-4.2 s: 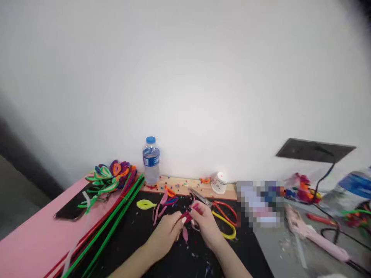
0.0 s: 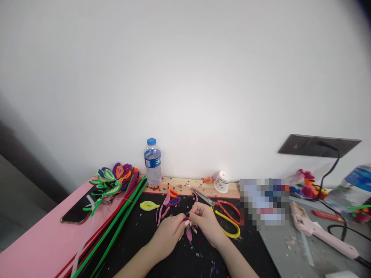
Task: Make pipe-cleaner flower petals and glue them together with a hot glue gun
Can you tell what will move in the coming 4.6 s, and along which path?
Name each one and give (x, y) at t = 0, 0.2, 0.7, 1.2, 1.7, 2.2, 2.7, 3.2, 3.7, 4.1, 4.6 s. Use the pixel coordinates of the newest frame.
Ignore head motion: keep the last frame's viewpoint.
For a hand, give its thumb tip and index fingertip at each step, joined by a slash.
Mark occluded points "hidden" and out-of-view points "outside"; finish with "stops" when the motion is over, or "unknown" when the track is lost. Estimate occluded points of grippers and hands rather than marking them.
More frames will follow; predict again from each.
magenta pipe-cleaner petal: (186, 219) (186, 219) (186, 218) (187, 218) (187, 217) (188, 215) (186, 213) (186, 212) (187, 215) (185, 212) (183, 209)
long pink pipe cleaner: hidden hidden (239, 255) (239, 255) (239, 255) (239, 255) (239, 255) (233, 250) (137, 226) (121, 227) (120, 228)
left hand: (186, 220)/(184, 232) (186, 219)/(184, 232) (186, 218)/(182, 233) (181, 221)/(183, 232) (185, 218)/(182, 233) (189, 215)/(186, 228) (187, 213)/(185, 225) (185, 211)/(185, 224) (188, 216)/(186, 228) (188, 221)/(185, 236) (183, 209)/(183, 221)
right hand: (186, 213)/(192, 217) (187, 212)/(191, 219) (188, 207)/(192, 219) (187, 212)/(192, 223) (187, 210)/(191, 223) (187, 211)/(192, 224) (237, 234)/(239, 241) (223, 210)/(219, 207) (166, 180)/(167, 181) (157, 196)/(157, 200) (235, 220)/(229, 211)

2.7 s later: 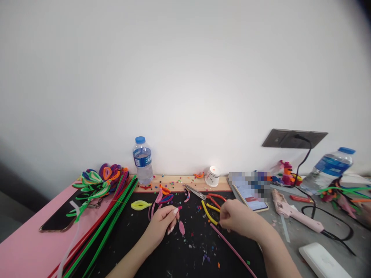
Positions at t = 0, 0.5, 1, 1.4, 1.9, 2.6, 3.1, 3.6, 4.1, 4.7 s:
magenta pipe-cleaner petal: (179, 208) (178, 208) (180, 210) (178, 208) (175, 205) (174, 203) (173, 202) stops
long pink pipe cleaner: (233, 249) (221, 237) (128, 226) (111, 229) stops
scissors with red and yellow handles: (209, 202) (209, 202) (209, 202) (209, 202) (209, 202) (209, 195) (199, 214) (194, 218) stops
left hand: (179, 208)/(178, 220) (177, 206)/(178, 219) (181, 211)/(179, 223) (180, 216)/(178, 230) (175, 204)/(176, 216) (173, 205)/(175, 215) (172, 205)/(174, 214) (167, 204)/(171, 210) (168, 207)/(173, 213) (169, 208)/(173, 214)
right hand: (227, 223)/(228, 229) (214, 202)/(210, 199) (158, 178)/(158, 178) (149, 194)/(149, 199) (225, 210)/(219, 203) (213, 203)/(210, 197) (199, 218)/(206, 217) (195, 225)/(200, 222) (192, 226)/(199, 225) (194, 228)/(202, 228)

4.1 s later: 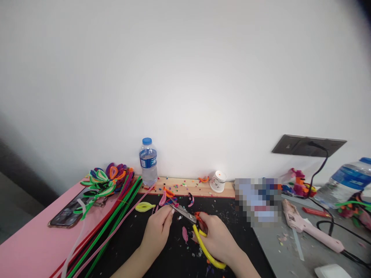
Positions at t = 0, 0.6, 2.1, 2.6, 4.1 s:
magenta pipe-cleaner petal: (173, 206) (174, 207) (175, 210) (174, 214) (175, 205)
left hand: (172, 211)/(176, 218) (172, 212)/(176, 218) (177, 210)/(178, 222) (177, 216)/(174, 224) (173, 209)/(177, 209)
right hand: (195, 233)/(203, 232) (197, 235)/(206, 236) (198, 237)/(209, 237) (202, 241)/(211, 239) (197, 235)/(206, 241)

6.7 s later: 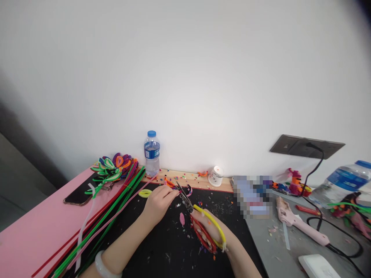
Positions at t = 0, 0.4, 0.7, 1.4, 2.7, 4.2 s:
magenta pipe-cleaner petal: (176, 190) (177, 190) (176, 195) (177, 190) (175, 198) (171, 196)
left hand: (174, 194)/(179, 193) (173, 194)/(181, 193) (175, 195)/(179, 196) (176, 194)/(179, 194) (178, 197)/(174, 200) (174, 196)/(175, 204)
right hand: (192, 206)/(200, 230) (192, 207)/(199, 230) (192, 207)/(199, 230) (189, 209)/(199, 233) (192, 216)/(202, 219) (190, 218)/(197, 213)

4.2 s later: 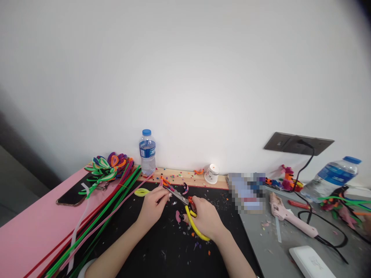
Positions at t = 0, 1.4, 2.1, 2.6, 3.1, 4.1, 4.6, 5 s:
magenta pipe-cleaner petal: (167, 194) (168, 192) (168, 191) (178, 201) (184, 202) (181, 202) stops
scissors with red and yellow handles: (189, 206) (189, 206) (204, 194) stops
left hand: (169, 194)/(171, 202) (170, 195)/(172, 203) (172, 192)/(174, 192) (175, 195)/(174, 196) (183, 204)/(178, 203) (179, 201)/(180, 208) stops
right hand: (185, 215)/(193, 210) (193, 210)/(195, 212) (206, 197)/(206, 197) (207, 198)/(205, 193) (189, 201)/(187, 208) (183, 199)/(185, 204) (183, 200)/(184, 204) (184, 197)/(187, 201)

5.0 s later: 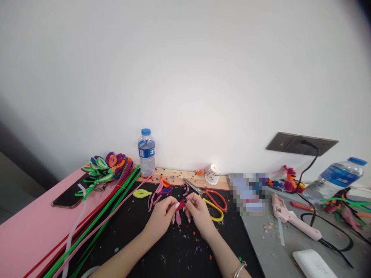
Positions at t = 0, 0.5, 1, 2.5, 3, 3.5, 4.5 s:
magenta pipe-cleaner petal: (181, 205) (182, 206) (184, 206) (186, 204) (189, 203) (186, 205) (181, 207)
left hand: (179, 203)/(179, 211) (180, 203)/(180, 211) (184, 209)/(183, 219) (183, 204)/(182, 213) (184, 207)/(181, 221) (182, 207)/(177, 222) (178, 208)/(168, 218)
right hand: (185, 198)/(187, 203) (186, 198)/(189, 206) (186, 197)/(187, 208) (192, 196)/(194, 209) (184, 200)/(186, 215) (185, 203)/(187, 217) (186, 201)/(189, 214)

